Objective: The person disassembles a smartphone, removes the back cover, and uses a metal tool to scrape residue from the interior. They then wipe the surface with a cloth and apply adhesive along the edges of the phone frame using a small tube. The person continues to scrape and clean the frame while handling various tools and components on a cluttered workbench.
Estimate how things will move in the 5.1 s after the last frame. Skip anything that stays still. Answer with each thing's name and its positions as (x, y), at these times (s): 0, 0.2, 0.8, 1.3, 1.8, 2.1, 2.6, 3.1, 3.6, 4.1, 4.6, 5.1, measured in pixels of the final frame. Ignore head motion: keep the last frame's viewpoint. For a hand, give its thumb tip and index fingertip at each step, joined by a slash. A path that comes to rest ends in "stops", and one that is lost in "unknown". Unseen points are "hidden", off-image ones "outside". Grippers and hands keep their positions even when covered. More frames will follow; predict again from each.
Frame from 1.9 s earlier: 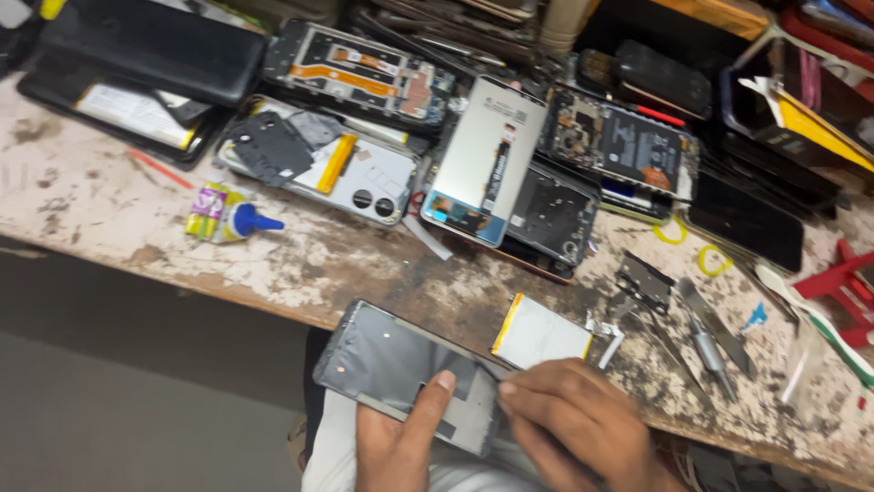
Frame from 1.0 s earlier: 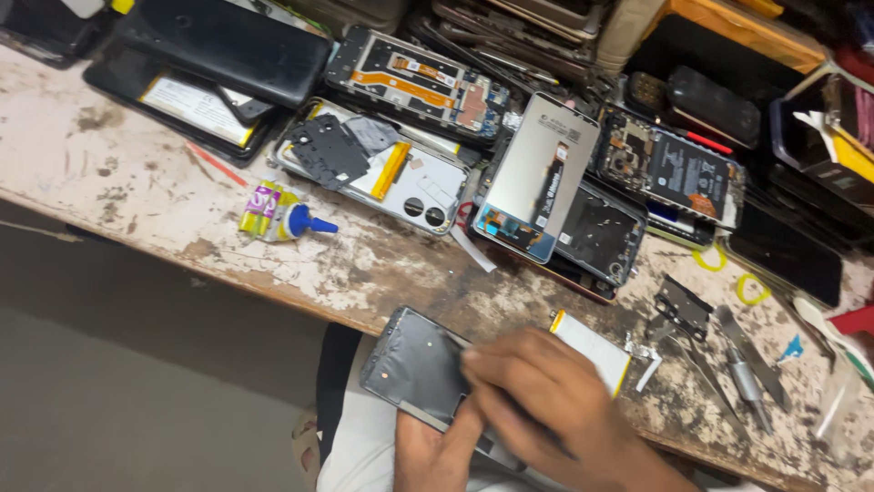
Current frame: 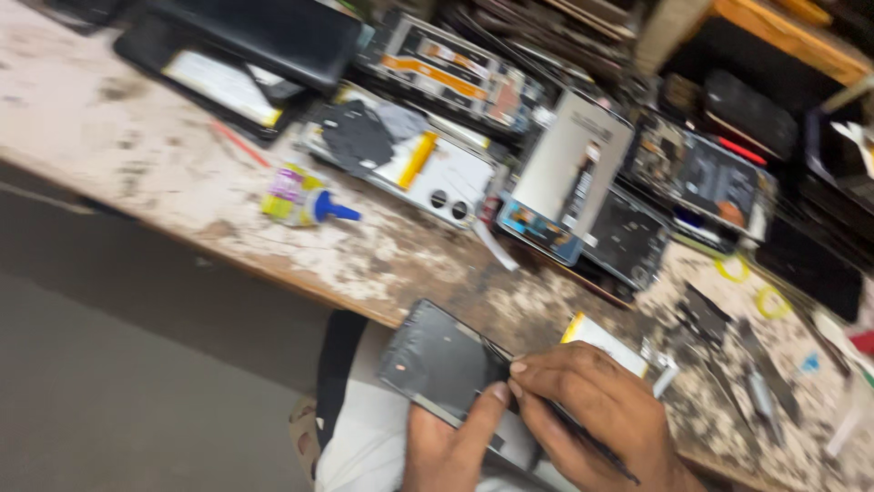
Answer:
dark gray phone frame: (462, 383) (457, 386) (465, 369) (458, 367) (460, 364) (458, 365) (455, 367) stops
black metal tweezers: (567, 421) (640, 475) (655, 451) (644, 447) (644, 453) (637, 488) outside outside outside outside outside outside
left hand: (497, 392)/(478, 344) (496, 398)/(479, 349) (509, 391)/(495, 360) (505, 384)/(489, 352) (504, 385)/(488, 348) (504, 385)/(491, 354) (505, 386)/(490, 359) (501, 386)/(489, 364) stops
right hand: (528, 401)/(529, 380) (593, 447)/(597, 429) (610, 428)/(616, 418) (608, 429)/(615, 420) (605, 430)/(612, 425) (600, 453)/(606, 440) (579, 468)/(591, 448) (560, 479)/(576, 474) outside outside outside (563, 487)/(585, 479)

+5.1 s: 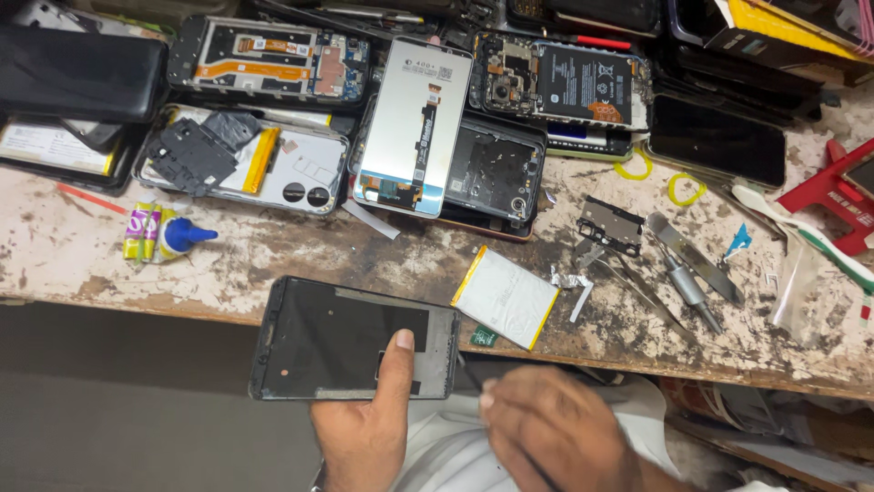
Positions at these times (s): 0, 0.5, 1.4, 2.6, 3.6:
dark gray phone frame: (354, 339) (353, 340) (354, 335) (358, 304) (402, 307)
black metal tweezers: (508, 435) (527, 437) (730, 364) (679, 306) (601, 327)
left hand: (403, 342)/(393, 328) (402, 341)/(387, 321) (390, 340)/(354, 286) (306, 234)/(251, 195) (424, 301)/(442, 241)
right hand: (487, 421)/(496, 408) (488, 407)/(490, 387) (689, 341)/(665, 329) (611, 358)/(604, 267) (734, 258)/(745, 241)

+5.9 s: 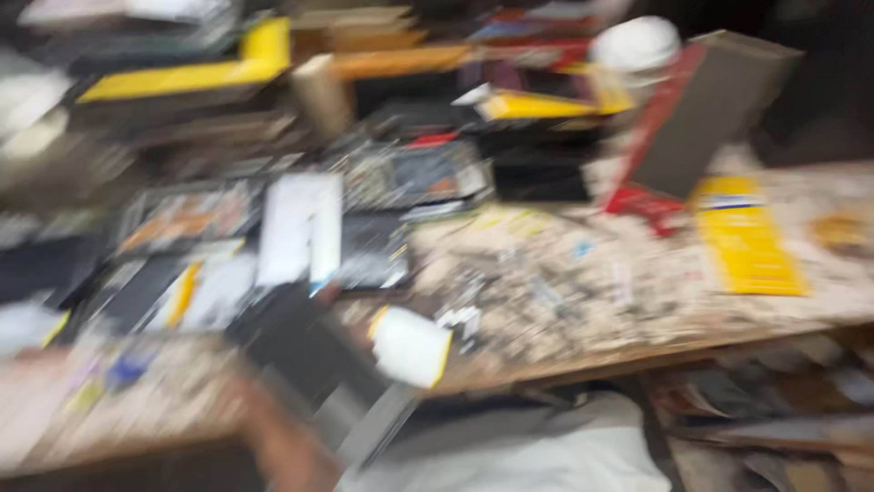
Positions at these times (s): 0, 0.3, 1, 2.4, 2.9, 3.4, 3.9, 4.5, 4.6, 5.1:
dark gray phone frame: (321, 376) (340, 321) (382, 293) (389, 320) (414, 317) (429, 316) (434, 326) (429, 316) (424, 328) (404, 296)
white and green toothbrush: hidden hidden (567, 342) (540, 379) (530, 332) (547, 266) (526, 267) (487, 309) (463, 319) (457, 379)
left hand: (220, 349)/(305, 274) (235, 346)/(336, 244) (278, 313)/(373, 203) (300, 335)/(416, 272) (333, 311)/(438, 278) (340, 299)/(454, 277) (352, 303)/(450, 277) (360, 300)/(441, 276) (361, 297)/(434, 274) (342, 285)/(428, 273)

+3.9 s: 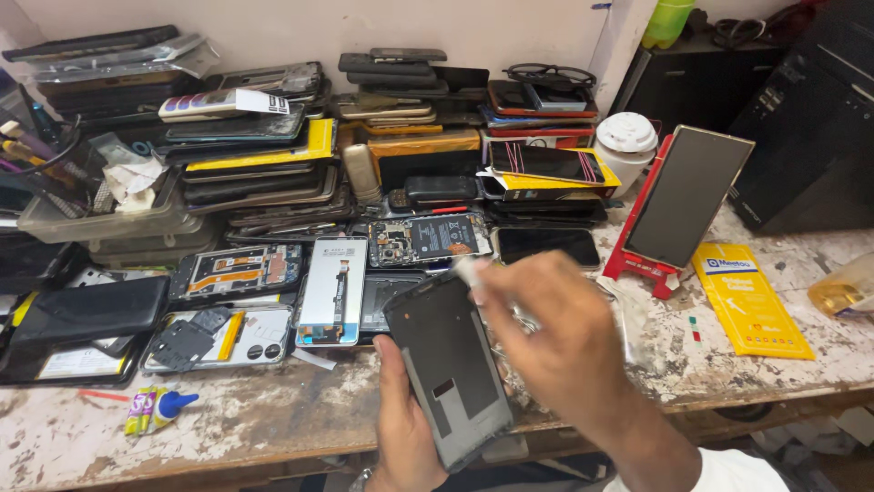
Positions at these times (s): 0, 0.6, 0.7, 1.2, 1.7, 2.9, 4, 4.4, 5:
dark gray phone frame: (448, 369) (444, 361) (439, 373) (423, 341) (418, 327) (372, 329) (371, 333) (380, 334) (391, 349)
white and green toothbrush: (526, 314) (490, 350) (470, 359) (463, 414) (471, 387) (516, 413) (513, 386) (505, 430) (490, 366)
left hand: (377, 345)/(463, 326) (384, 344)/(455, 325) (385, 341)/(450, 324) (369, 329)/(444, 321) (345, 318)/(433, 296) (289, 338)/(385, 285) (295, 344)/(378, 292) (298, 334)/(381, 292) (320, 356)/(386, 306)
right hand: (486, 294)/(490, 269) (447, 338)/(448, 304) (432, 353)/(429, 319) (420, 387)/(412, 351) (439, 402)/(430, 366) (469, 427)/(457, 396) (473, 392)/(452, 362) (504, 398)/(478, 368) (474, 371)/(452, 331)

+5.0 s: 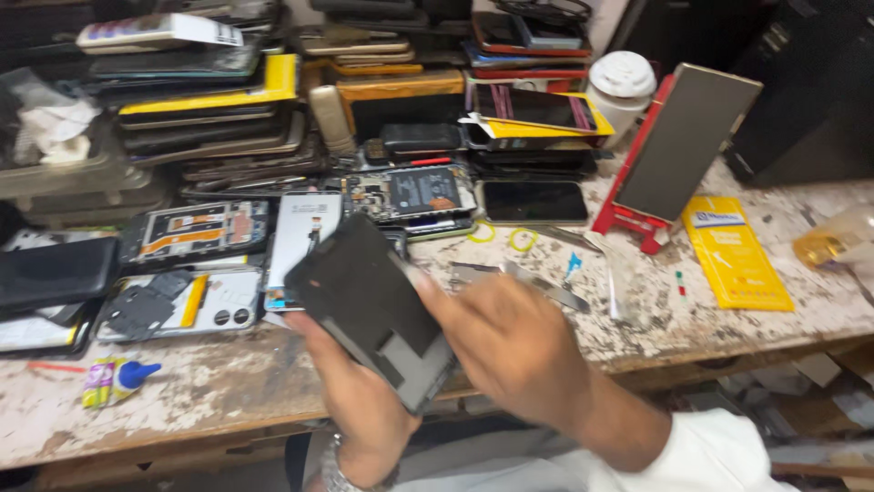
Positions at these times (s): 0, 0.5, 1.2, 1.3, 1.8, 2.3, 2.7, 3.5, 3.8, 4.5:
dark gray phone frame: (371, 312) (358, 288) (341, 295) (345, 294) (323, 299) (357, 324) (335, 342) (328, 347) (285, 355) (295, 355)
white and green toothbrush: (478, 328) (463, 405) (472, 385) (427, 460) (453, 445) (593, 289) (580, 282) (556, 296) (543, 287) (494, 308)
left hand: (293, 321)/(365, 266) (271, 300)/(365, 244) (248, 310)/(353, 250) (249, 310)/(349, 248) (227, 325)/(308, 248) (266, 314)/(367, 277) (253, 322)/(361, 297) (250, 325)/(339, 292) (201, 345)/(298, 299) (209, 348)/(309, 303)
right hand: (460, 333)/(437, 292) (454, 376)/(433, 352) (441, 381)/(424, 348) (430, 393)/(413, 361) (449, 419)/(428, 407) (569, 277)/(554, 254) (568, 267)/(564, 255) (574, 264)/(574, 255) (567, 274)/(564, 268) (447, 390)/(441, 373)

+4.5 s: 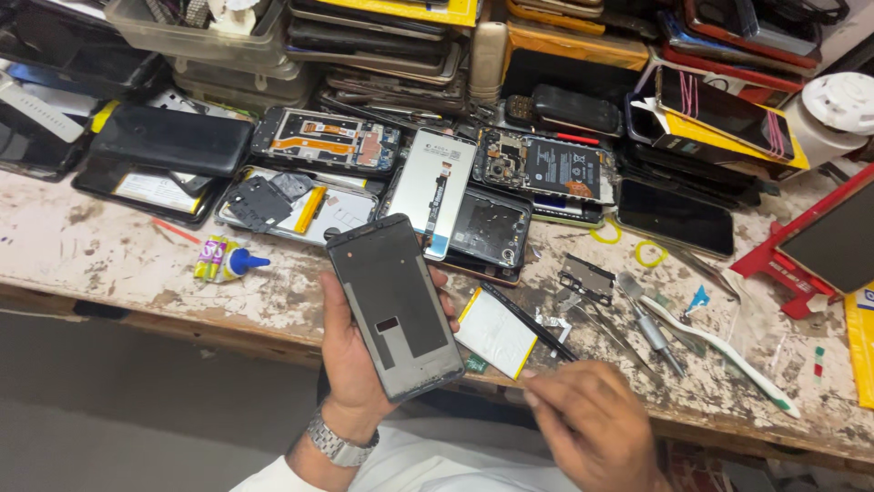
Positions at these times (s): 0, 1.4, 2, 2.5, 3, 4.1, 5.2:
dark gray phone frame: (396, 306) (354, 316) (342, 326) (112, 180) (253, 301) (334, 424) (415, 381)
yellow glue tube with blue cap: (225, 261) (225, 261) (225, 261) (225, 261) (225, 261) (454, 327) (521, 311)
left hand: (320, 272)/(422, 259) (262, 293)/(367, 247) (258, 308)/(352, 248) (85, 148)/(144, 110) (281, 344)/(260, 277) (222, 461)/(404, 330) (333, 393)/(462, 293)
right hand: (533, 393)/(535, 377) (546, 368)/(560, 360) (457, 355)/(474, 351) (525, 356)/(540, 348) (510, 382)/(522, 367) (537, 350)/(500, 311) (530, 330)/(534, 309)

